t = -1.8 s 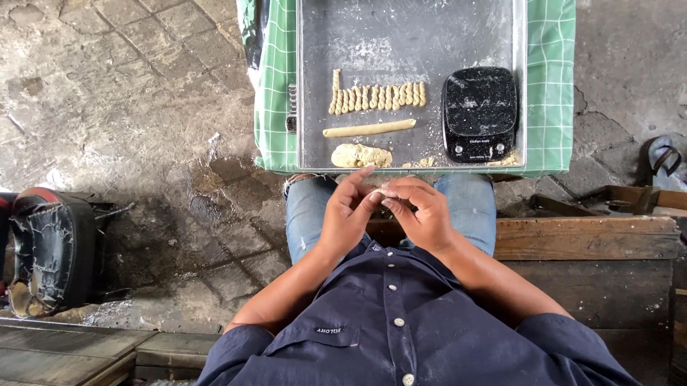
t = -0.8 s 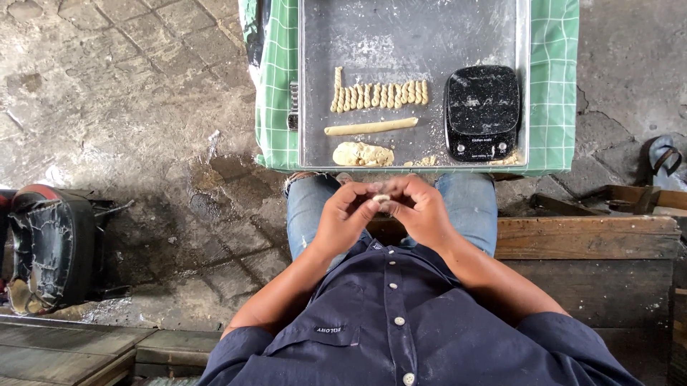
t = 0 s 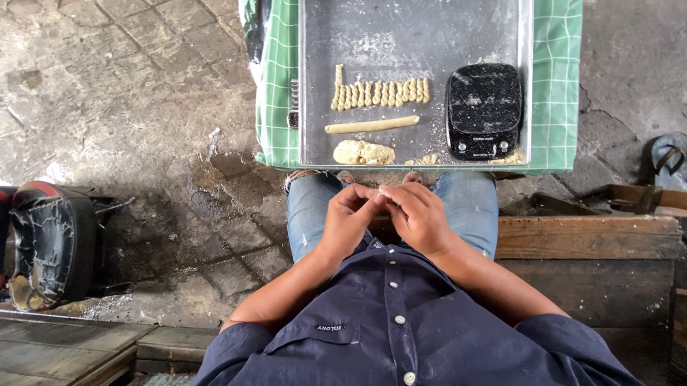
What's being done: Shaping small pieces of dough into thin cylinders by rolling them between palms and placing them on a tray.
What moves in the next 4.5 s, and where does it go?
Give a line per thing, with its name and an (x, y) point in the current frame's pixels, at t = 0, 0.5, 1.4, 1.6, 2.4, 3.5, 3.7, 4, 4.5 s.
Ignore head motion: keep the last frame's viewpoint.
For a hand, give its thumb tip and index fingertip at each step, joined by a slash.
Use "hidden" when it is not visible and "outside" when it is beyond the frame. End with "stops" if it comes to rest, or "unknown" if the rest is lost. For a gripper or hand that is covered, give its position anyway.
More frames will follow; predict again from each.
left hand: (388, 199)/(383, 197) (357, 191)/(380, 197) (371, 193)/(370, 187) (374, 197)/(375, 193) (378, 204)/(377, 193) (372, 198)/(379, 197) (383, 209)/(378, 193) (369, 196)/(369, 189) (378, 218)/(379, 198)
right hand: (382, 200)/(383, 186) (382, 202)/(386, 192) (377, 201)/(382, 196) (381, 200)/(388, 188) (376, 197)/(382, 194) (379, 200)/(383, 187) (382, 201)/(389, 196) (384, 197)/(375, 205) (375, 207)/(388, 202)

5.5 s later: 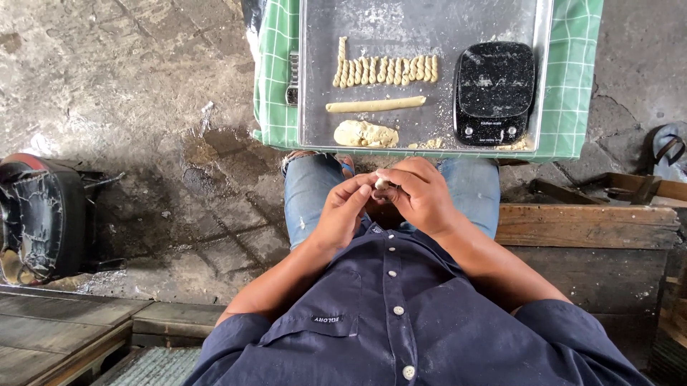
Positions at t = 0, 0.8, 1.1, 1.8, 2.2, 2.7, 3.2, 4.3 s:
left hand: (370, 186)/(381, 181) (375, 179)/(376, 174) (381, 180)/(377, 180) (375, 183)/(375, 177) (372, 182)/(367, 168) (373, 171)/(371, 167) (373, 175)/(366, 164) (379, 166)/(379, 162)

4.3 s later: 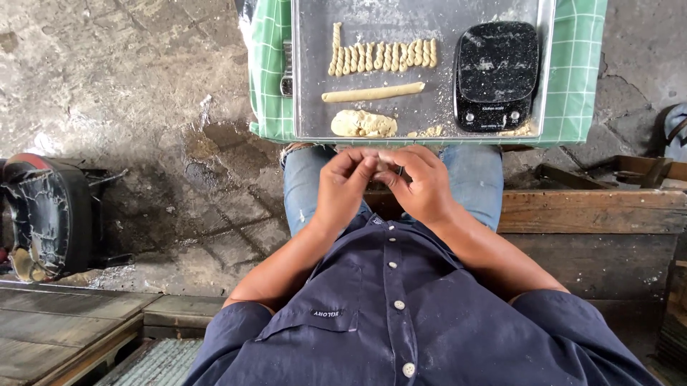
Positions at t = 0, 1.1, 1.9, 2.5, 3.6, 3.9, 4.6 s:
small piece of pale dough: (379, 163) (376, 161) (372, 165) (377, 163) (390, 153) (388, 154) (393, 144)
left hand: (375, 158)/(375, 153) (376, 165)/(379, 165) (363, 157)/(365, 156) (373, 158)/(374, 161) (381, 157)/(381, 152) (383, 158)/(373, 138) (385, 155)/(387, 152)
right hand: (380, 167)/(385, 153) (378, 169)/(379, 155) (377, 165)/(378, 159) (373, 172)/(379, 158) (383, 160)/(390, 154) (387, 154)/(389, 151) (398, 150)/(396, 137)

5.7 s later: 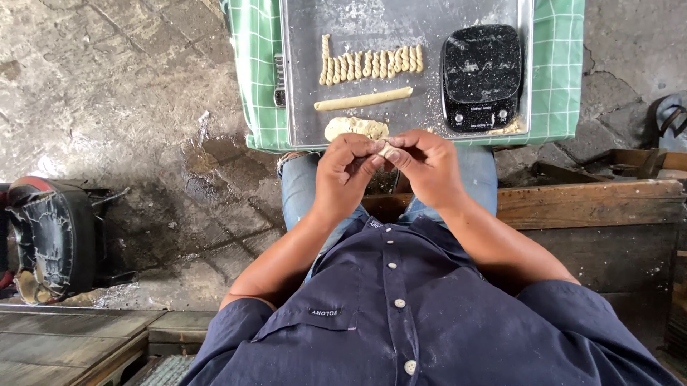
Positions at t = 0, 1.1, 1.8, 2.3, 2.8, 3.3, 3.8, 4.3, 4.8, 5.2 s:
left hand: (381, 157)/(378, 148) (378, 152)/(374, 147) (386, 159)/(378, 146) (378, 160)/(374, 148) (379, 149)/(374, 145) (389, 159)/(384, 144) (382, 153)/(378, 147) (378, 153)/(377, 142) (376, 157)/(364, 141) (356, 148)/(359, 119)

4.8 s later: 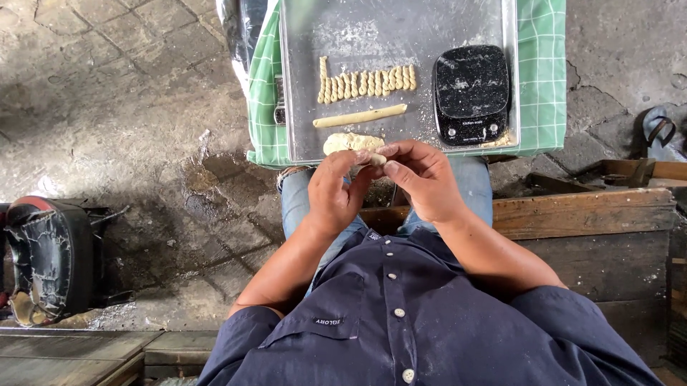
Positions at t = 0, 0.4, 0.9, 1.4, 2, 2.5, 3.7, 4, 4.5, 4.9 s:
small piece of pale dough: (376, 159) (377, 160) (351, 171) (357, 176) (365, 183) hidden hidden hidden hidden hidden
left hand: (373, 169)/(362, 154) (354, 160)/(356, 133) (313, 129)/(373, 111) (306, 137)/(370, 121) (319, 137)/(385, 122) (326, 141)/(385, 119) (319, 198)/(335, 158) (322, 222)/(316, 160) (319, 147)/(379, 130) (324, 148)/(384, 136)
right hand: (382, 164)/(382, 153) (378, 166)/(382, 155) (356, 173)/(361, 132) (313, 236)/(305, 164) (367, 163)/(362, 98) (314, 243)/(304, 164) (328, 212)/(328, 144) (327, 219)/(328, 148) (330, 229)/(327, 162) (328, 233)/(323, 171)

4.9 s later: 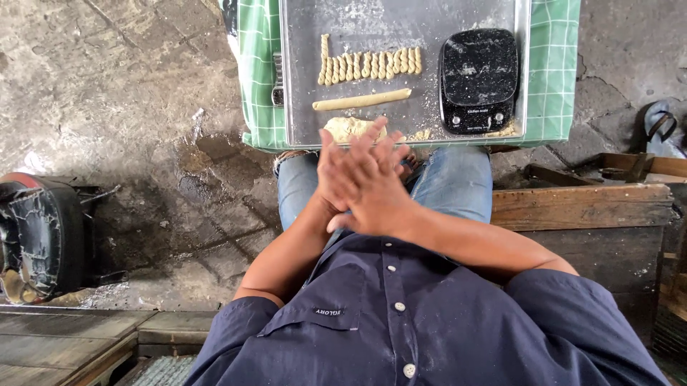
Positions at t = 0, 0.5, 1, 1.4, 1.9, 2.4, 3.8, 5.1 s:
left hand: (324, 132)/(387, 121) (316, 137)/(380, 131) (323, 121)/(386, 108) (316, 129)/(385, 125) (314, 134)/(379, 130) (318, 139)/(380, 129) (291, 175)/(320, 113) (310, 135)/(378, 126)
right hand: (326, 220)/(322, 156) (327, 196)/(327, 132) (320, 211)/(320, 137) (325, 202)/(323, 135) (327, 208)/(327, 137) (323, 238)/(310, 180) (310, 219)/(300, 156) (326, 199)/(322, 129)

